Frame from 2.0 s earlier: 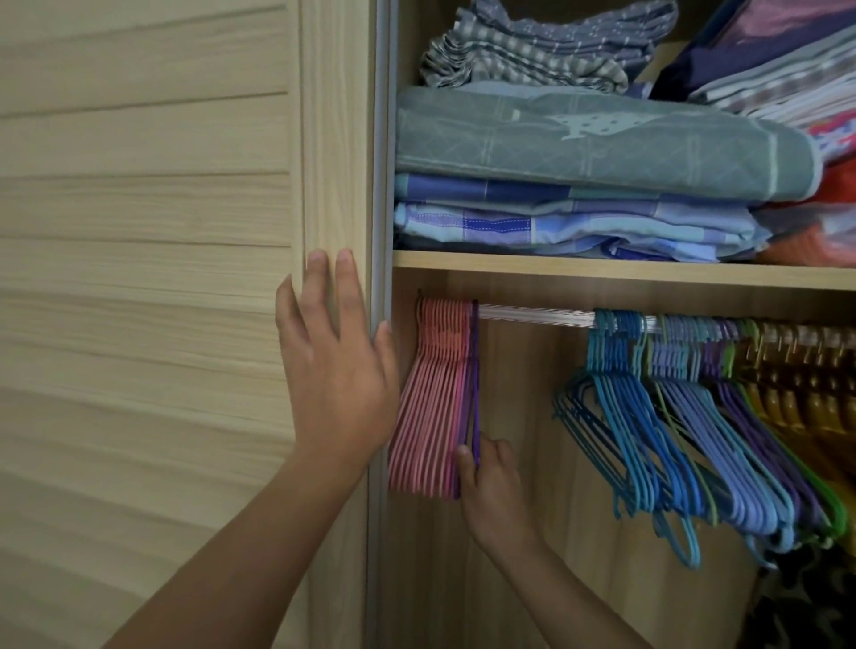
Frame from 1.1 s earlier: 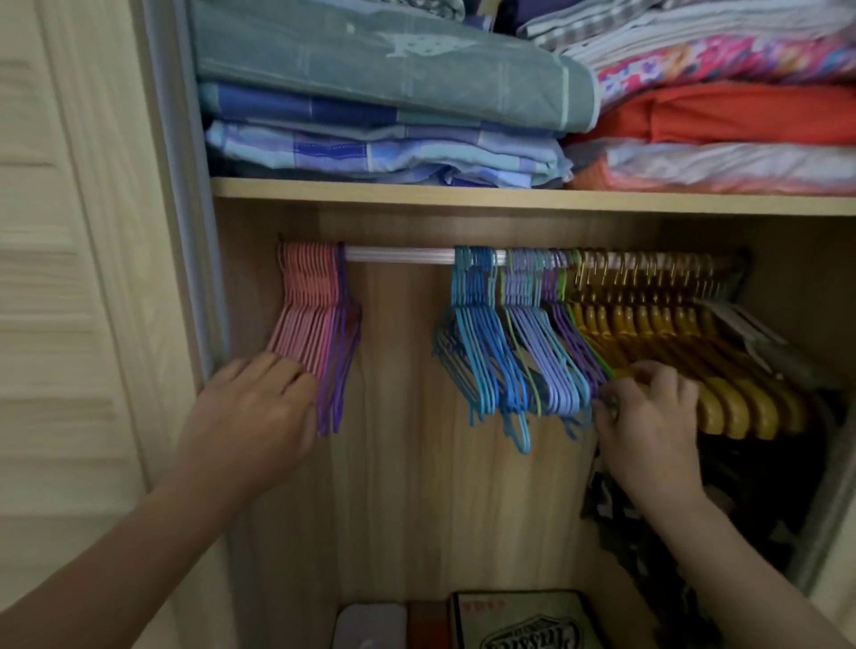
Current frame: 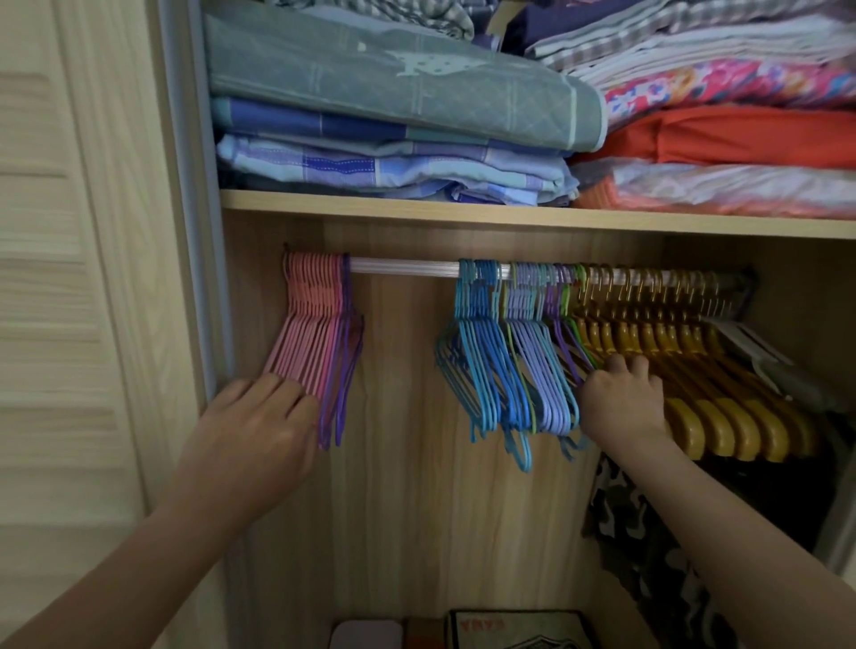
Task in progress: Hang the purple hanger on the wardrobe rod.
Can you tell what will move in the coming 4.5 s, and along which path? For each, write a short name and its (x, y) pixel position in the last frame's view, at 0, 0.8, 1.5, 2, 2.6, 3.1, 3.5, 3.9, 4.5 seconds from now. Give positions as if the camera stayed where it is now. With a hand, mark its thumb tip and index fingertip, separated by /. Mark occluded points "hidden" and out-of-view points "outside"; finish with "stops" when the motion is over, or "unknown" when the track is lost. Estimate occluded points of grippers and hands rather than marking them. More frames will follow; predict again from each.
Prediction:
purple wire hanger: (567, 351) (573, 346) (566, 340) (566, 331) (564, 422) (566, 428) (571, 403) (594, 382) (575, 402)
right hand: (588, 400)/(595, 397) (607, 388)/(616, 399) (611, 355)/(610, 364) (607, 317)/(602, 315) (622, 372)/(608, 383) (642, 355)/(630, 362) (649, 326)/(636, 328) (694, 306)/(671, 303) (633, 332)/(620, 332)

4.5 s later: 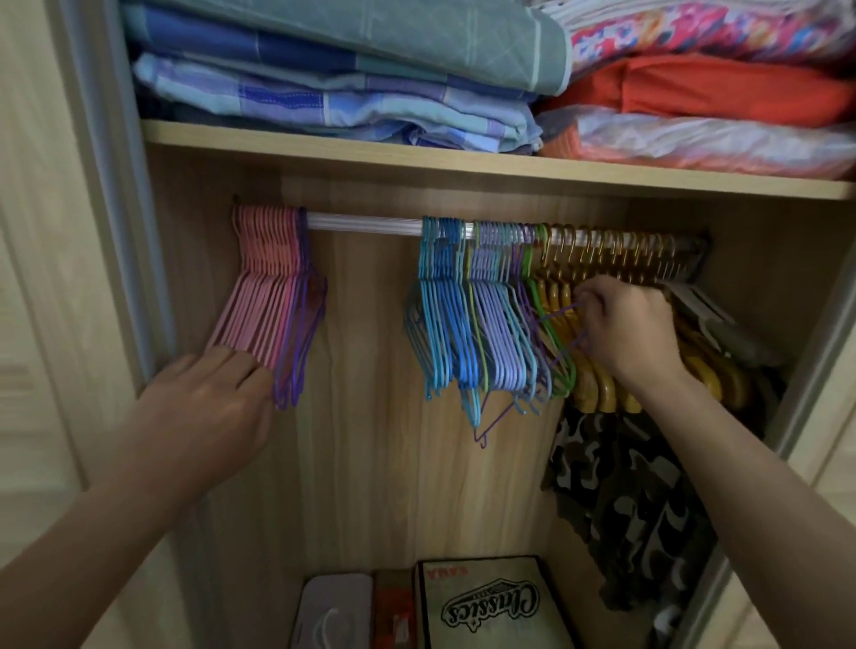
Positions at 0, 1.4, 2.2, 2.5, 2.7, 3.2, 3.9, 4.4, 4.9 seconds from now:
purple wire hanger: (532, 359) (818, 356) outside (732, 488) (591, 630) (378, 636) (355, 339) (314, 301) (310, 312)
left hand: (257, 385)/(246, 398) (618, 458)/(633, 433) (661, 406)/(620, 366) (563, 450)/(589, 458) (499, 507)/(538, 525) (345, 626)/outside (158, 327)/(117, 248) (129, 256)/(35, 136) (117, 247)/(126, 164)
right hand: (590, 289)/(578, 289) outside outside outside outside outside (356, 399)/(336, 402) (316, 326)/(301, 339) (337, 359)/(334, 352)

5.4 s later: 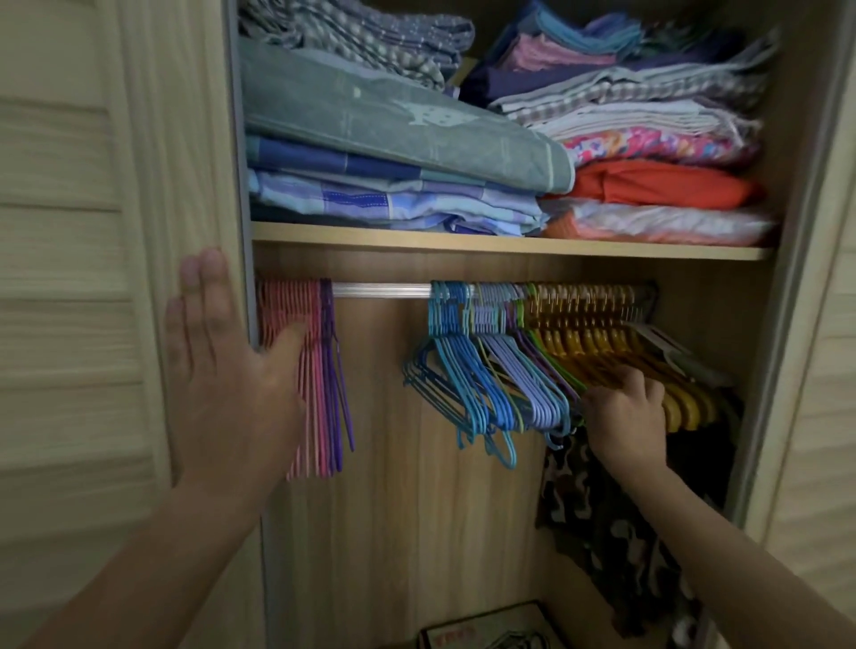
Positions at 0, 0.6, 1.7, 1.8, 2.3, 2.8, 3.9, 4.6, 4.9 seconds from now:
purple wire hanger: (548, 368) (542, 359) (575, 629) outside outside outside (374, 339) (349, 366) (351, 379)
left hand: (290, 333)/(276, 328) (288, 338)/(273, 327) (305, 408)/(247, 363) (343, 603)/(345, 545) outside outside (252, 316)/(187, 233) (244, 318)/(199, 234) (301, 378)/(299, 353)
right hand: (595, 411)/(592, 409) (570, 389)/(574, 406) (604, 502)/(616, 538) (593, 598)/(610, 641) outside outside (394, 372)/(382, 384) (353, 395)/(344, 407) (447, 426)/(435, 416)

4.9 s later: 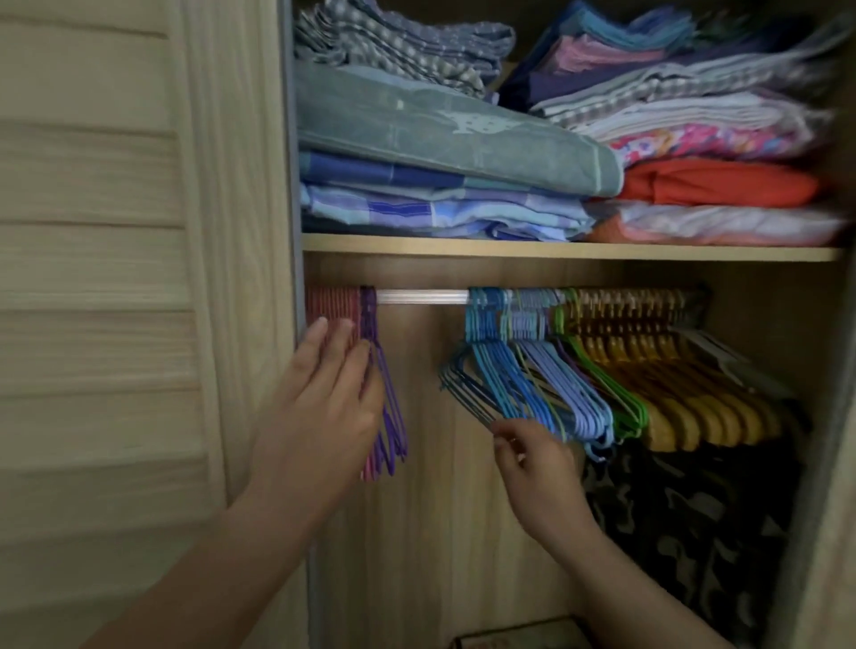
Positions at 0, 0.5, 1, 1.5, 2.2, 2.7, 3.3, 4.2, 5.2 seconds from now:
purple wire hanger: (578, 377) (588, 377) (585, 375) (583, 354) outside outside outside (471, 576) (390, 373)
left hand: (354, 388)/(351, 363) (354, 408)/(358, 423) (354, 416)/(355, 431) (350, 414)/(352, 429) outside outside outside outside/(399, 614) (304, 280)/(248, 204)
right hand: (494, 439)/(481, 428) (611, 405)/(605, 426) (596, 420)/(596, 418) (610, 339)/(603, 352) outside outside outside (502, 625)/outside (395, 405)/(388, 426)

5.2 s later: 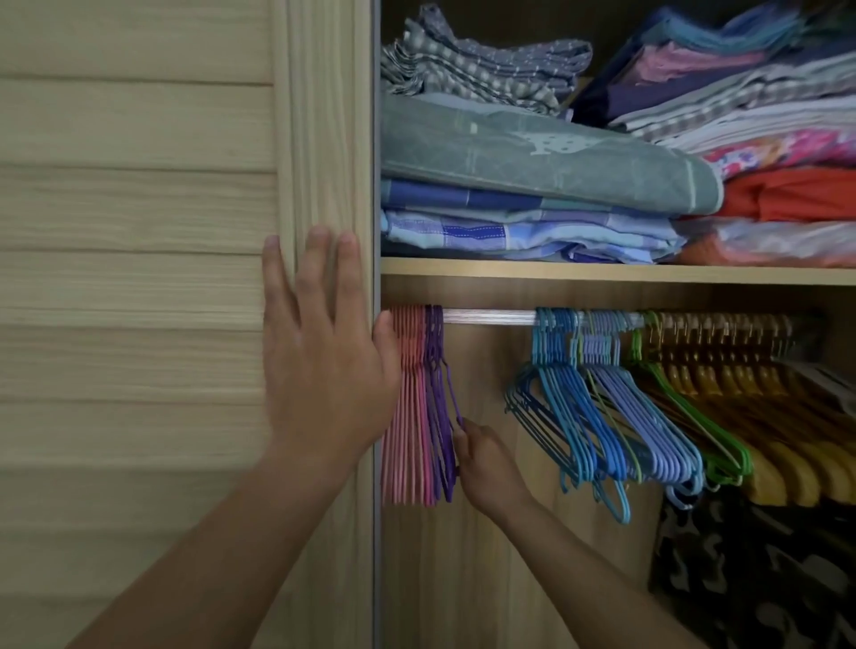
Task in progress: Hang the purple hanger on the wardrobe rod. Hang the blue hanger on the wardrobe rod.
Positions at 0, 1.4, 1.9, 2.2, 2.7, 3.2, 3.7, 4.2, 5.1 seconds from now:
purple wire hanger: (448, 391) (457, 407) stops
blue wire hanger: (532, 391) (536, 379) (532, 499) outside outside outside (555, 643) (499, 381) (462, 413)
left hand: (378, 302)/(331, 230) (410, 340)/(414, 342) (407, 400)/(410, 370) outside outside outside outside (378, 376)/(330, 301) (376, 375)/(335, 301)
right hand: (456, 425)/(448, 447) (580, 382)/(577, 381) (560, 462)/(556, 466) outside outside outside outside (525, 419)/(521, 442) (492, 500)/(491, 483)

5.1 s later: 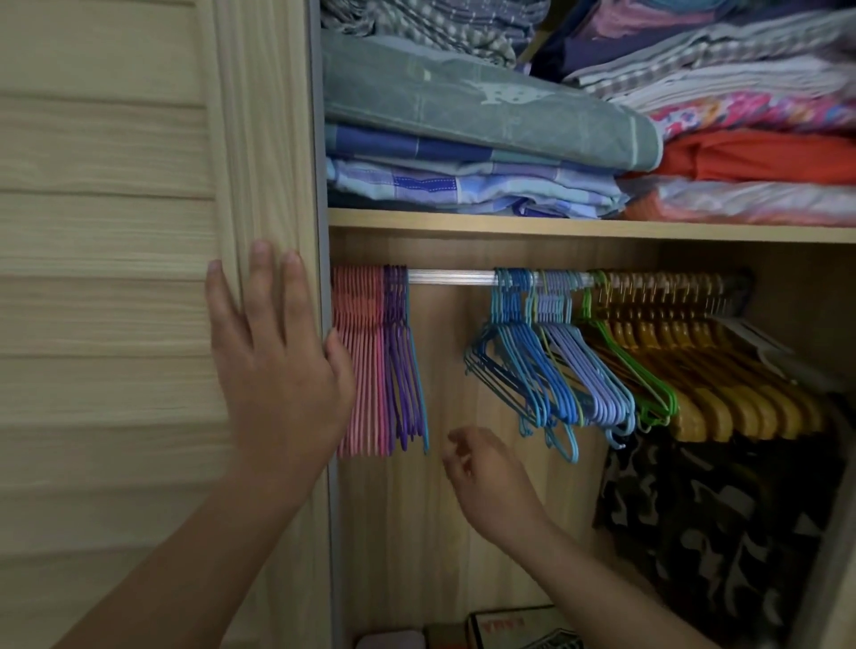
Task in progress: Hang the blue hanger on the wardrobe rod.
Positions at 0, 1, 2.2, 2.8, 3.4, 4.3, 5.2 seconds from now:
blue wire hanger: (495, 351) (497, 349) outside outside outside (440, 335) (429, 377)
left hand: (324, 326)/(278, 251) (322, 330)/(279, 264) outside outside outside (327, 313)/(273, 231) (323, 317)/(273, 234)
right hand: (445, 446)/(445, 433) (546, 397)/(554, 408) outside outside outside (461, 369)/(456, 396) (504, 448)/(509, 458)

